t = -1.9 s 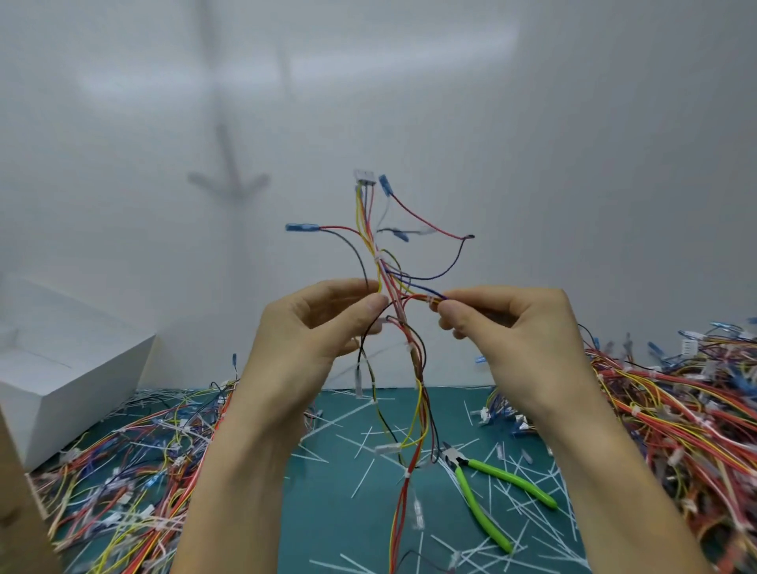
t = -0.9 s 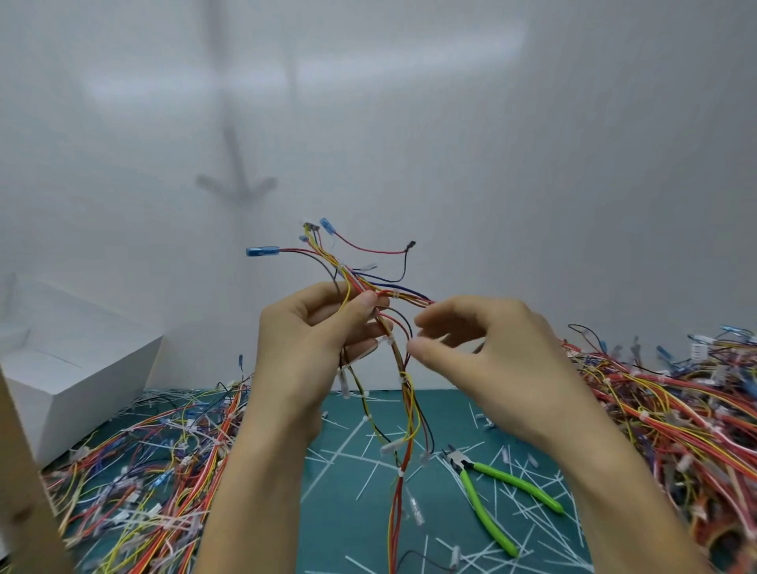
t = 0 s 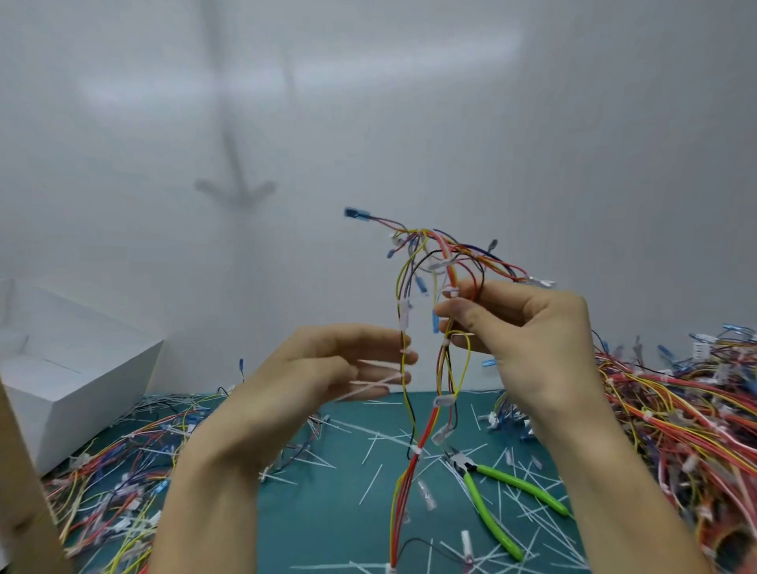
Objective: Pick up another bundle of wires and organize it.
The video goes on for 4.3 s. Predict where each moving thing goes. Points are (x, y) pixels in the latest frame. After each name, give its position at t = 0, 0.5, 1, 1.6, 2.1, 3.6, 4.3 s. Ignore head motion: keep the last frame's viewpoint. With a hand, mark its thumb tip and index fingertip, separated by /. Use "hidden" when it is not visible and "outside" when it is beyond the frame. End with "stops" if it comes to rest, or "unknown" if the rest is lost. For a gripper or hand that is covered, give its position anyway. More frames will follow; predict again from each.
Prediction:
multicolored wire harness: (447, 325) (458, 324) (454, 328) (449, 332) (441, 333) (377, 294) (435, 341)
left hand: (354, 381)/(410, 349) (409, 370)/(408, 345) (399, 361)/(396, 339) (388, 354)/(381, 334) (434, 350)/(440, 345) (336, 285)/(352, 288) (423, 362)/(438, 381)
right hand: (445, 300)/(445, 291) (454, 292)/(456, 283) (448, 297)/(448, 291) (452, 302)/(447, 294) (446, 302)/(446, 291) (402, 366)/(398, 357) (448, 301)/(441, 298)

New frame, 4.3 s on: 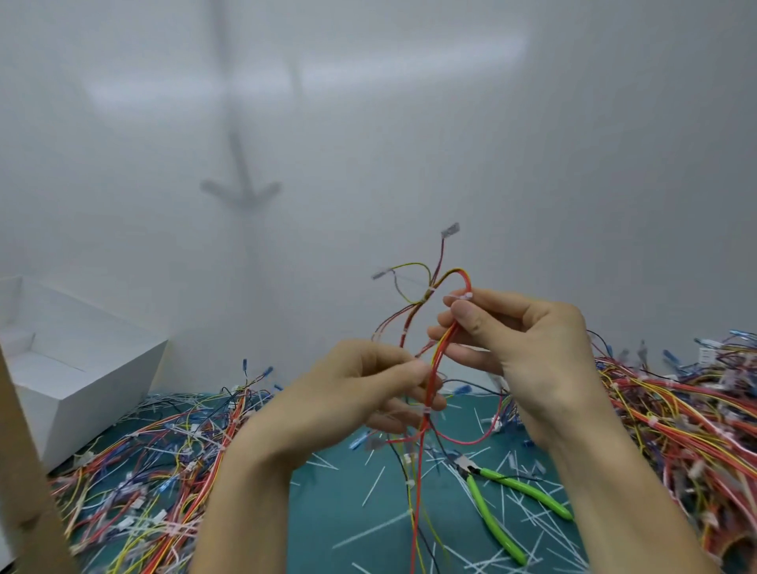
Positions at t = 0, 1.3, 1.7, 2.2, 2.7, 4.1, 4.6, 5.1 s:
multicolored wire harness: (440, 343) (446, 329) (385, 395) (379, 368) (467, 300) (466, 338) (452, 329) (434, 301)
left hand: (429, 364)/(443, 384) (414, 346)/(424, 339) (317, 311)/(346, 316) (387, 337)/(393, 334) (453, 340)/(460, 338) (418, 431)/(400, 441) (365, 365)/(373, 386) (338, 312)/(357, 324)
right hand: (454, 303)/(447, 300) (472, 291)/(459, 279) (406, 447)/(392, 445) (461, 304)/(461, 319) (461, 285)/(464, 291) (515, 283)/(512, 274) (510, 288)/(508, 282) (508, 286)/(506, 280)

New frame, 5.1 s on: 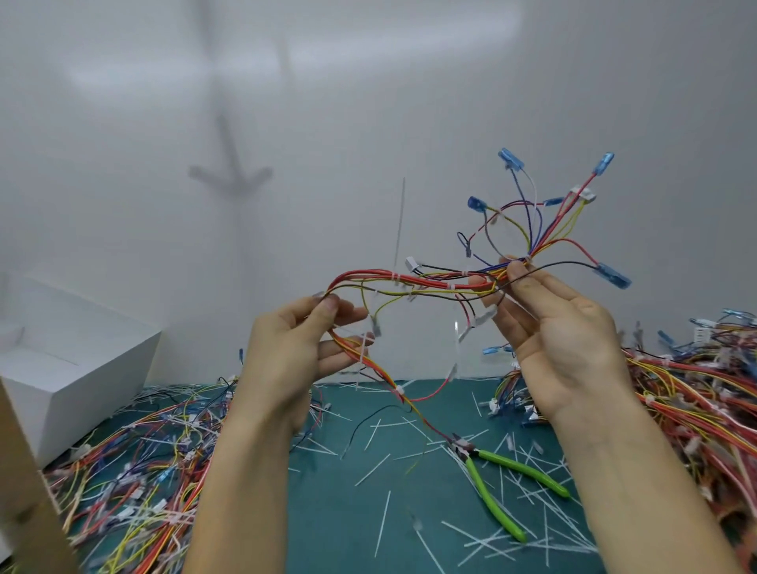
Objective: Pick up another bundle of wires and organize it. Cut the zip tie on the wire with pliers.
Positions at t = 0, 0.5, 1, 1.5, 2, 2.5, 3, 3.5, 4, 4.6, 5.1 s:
multicolored wire harness: (432, 284) (442, 322) (437, 343) (395, 344) (371, 351) (361, 352) (366, 347) (374, 340) (388, 338) (394, 336) (400, 337)
green-handled cutting pliers: (487, 472) (487, 472) (487, 472) (487, 472) (487, 472) (479, 477) (475, 375) (401, 345) (406, 332) (428, 332) (433, 331)
left hand: (334, 297)/(354, 309) (367, 373)/(371, 378) (360, 278)/(390, 273) (402, 288)/(399, 293) (350, 295)/(361, 306) (336, 301)/(332, 303) (331, 298)/(334, 297) (348, 299)/(349, 292) (367, 299)/(371, 292) (387, 297)/(393, 284) (397, 296)/(399, 280)
right hand: (507, 267)/(504, 260) (504, 266)/(503, 258) (454, 285)/(462, 281) (396, 311)/(395, 299) (405, 340)/(384, 326) (471, 486)/(488, 460) (463, 349)/(465, 377) (391, 328)/(406, 354) (405, 315)/(417, 356) (416, 310)/(428, 359) (419, 306)/(433, 356)

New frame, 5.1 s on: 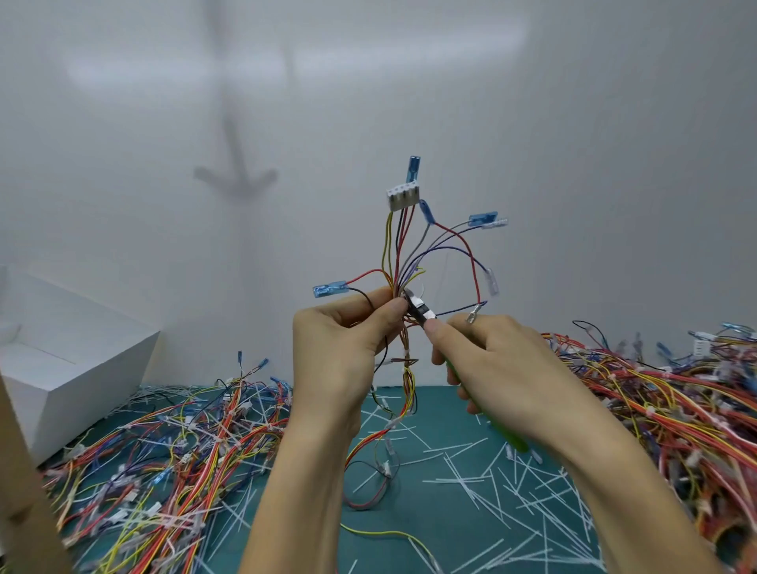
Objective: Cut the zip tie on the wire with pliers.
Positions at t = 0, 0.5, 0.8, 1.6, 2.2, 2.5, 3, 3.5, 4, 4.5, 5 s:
multicolored wire harness: (405, 343) (409, 343) (411, 344) (414, 347) (413, 348) (410, 349) (358, 359) (363, 361) (380, 365) stops
green-handled cutting pliers: (440, 337) (449, 339) (451, 354) (453, 360) (451, 362) (450, 366) (457, 354) (451, 333) (451, 329) (467, 328) (463, 334)
left hand: (402, 301)/(405, 285) (407, 301)/(407, 288) (406, 297)/(403, 293) (402, 305)/(402, 299) (400, 307)/(400, 301) (398, 306)/(397, 302) (319, 287)/(320, 304) (342, 289)/(351, 306) (396, 321)/(379, 286) (397, 339)/(399, 295) (377, 338)/(399, 296)
right hand: (424, 312)/(437, 362) (428, 311)/(443, 367) (422, 314)/(439, 370) (427, 319)/(445, 374) (425, 321)/(445, 376) (428, 322)/(431, 380) (436, 322)/(438, 367) (410, 335)/(432, 338) (418, 340)/(424, 340) (434, 333)/(446, 331) (422, 340)/(444, 342)

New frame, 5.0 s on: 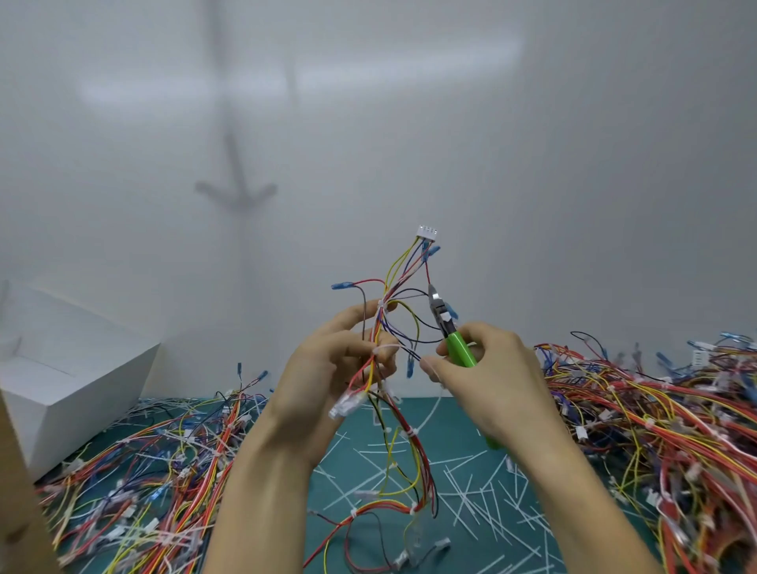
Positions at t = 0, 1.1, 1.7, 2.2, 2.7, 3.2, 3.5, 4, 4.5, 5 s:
multicolored wire harness: (378, 381) (363, 383) (368, 382) (366, 384) (385, 381) (410, 377) (416, 376) (408, 375) (398, 376) (376, 373)
green-handled cutting pliers: (459, 349) (429, 383) (438, 391) (453, 389) (439, 346) (476, 319) (477, 319) (465, 322) (453, 328) (437, 357)
left hand: (374, 353)/(396, 310) (377, 341)/(364, 297) (381, 342)/(367, 291) (381, 342)/(367, 290) (385, 350)/(384, 294) (385, 336)/(368, 334) (408, 349)/(382, 341) (408, 329)/(416, 342) (409, 329)/(417, 338) (377, 319)/(389, 323)
right hand: (420, 353)/(441, 355) (407, 366)/(420, 398) (411, 363)/(428, 405) (429, 361)/(438, 403) (394, 365)/(410, 359) (425, 330)/(445, 322) (428, 327)/(446, 320) (412, 328)/(434, 330) (408, 335)/(430, 342) (430, 341)/(434, 382)

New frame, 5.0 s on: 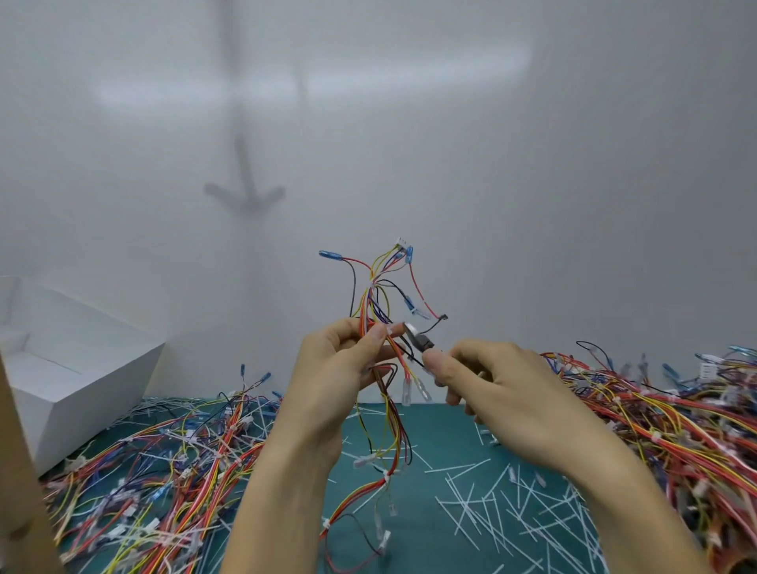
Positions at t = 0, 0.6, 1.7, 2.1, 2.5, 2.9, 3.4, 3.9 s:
multicolored wire harness: (381, 379) (384, 380) (384, 383) (385, 386) (383, 382) (387, 381) (390, 387) (393, 392)
green-handled cutting pliers: (442, 365) (445, 373) (451, 376) (453, 387) (453, 390) (448, 368) (472, 367) (474, 368)
left hand: (383, 324)/(394, 329) (391, 327)/(400, 331) (397, 325)/(402, 331) (399, 332)/(404, 336) (399, 333)/(404, 338) (403, 325)/(408, 329) (407, 325)/(411, 332) (408, 326)/(414, 337)
right hand: (437, 349)/(439, 389) (423, 350)/(438, 399) (428, 351)/(443, 395) (427, 354)/(443, 398) (426, 354)/(448, 402) (427, 347)/(449, 385) (437, 353)/(445, 377) (439, 357)/(451, 374)

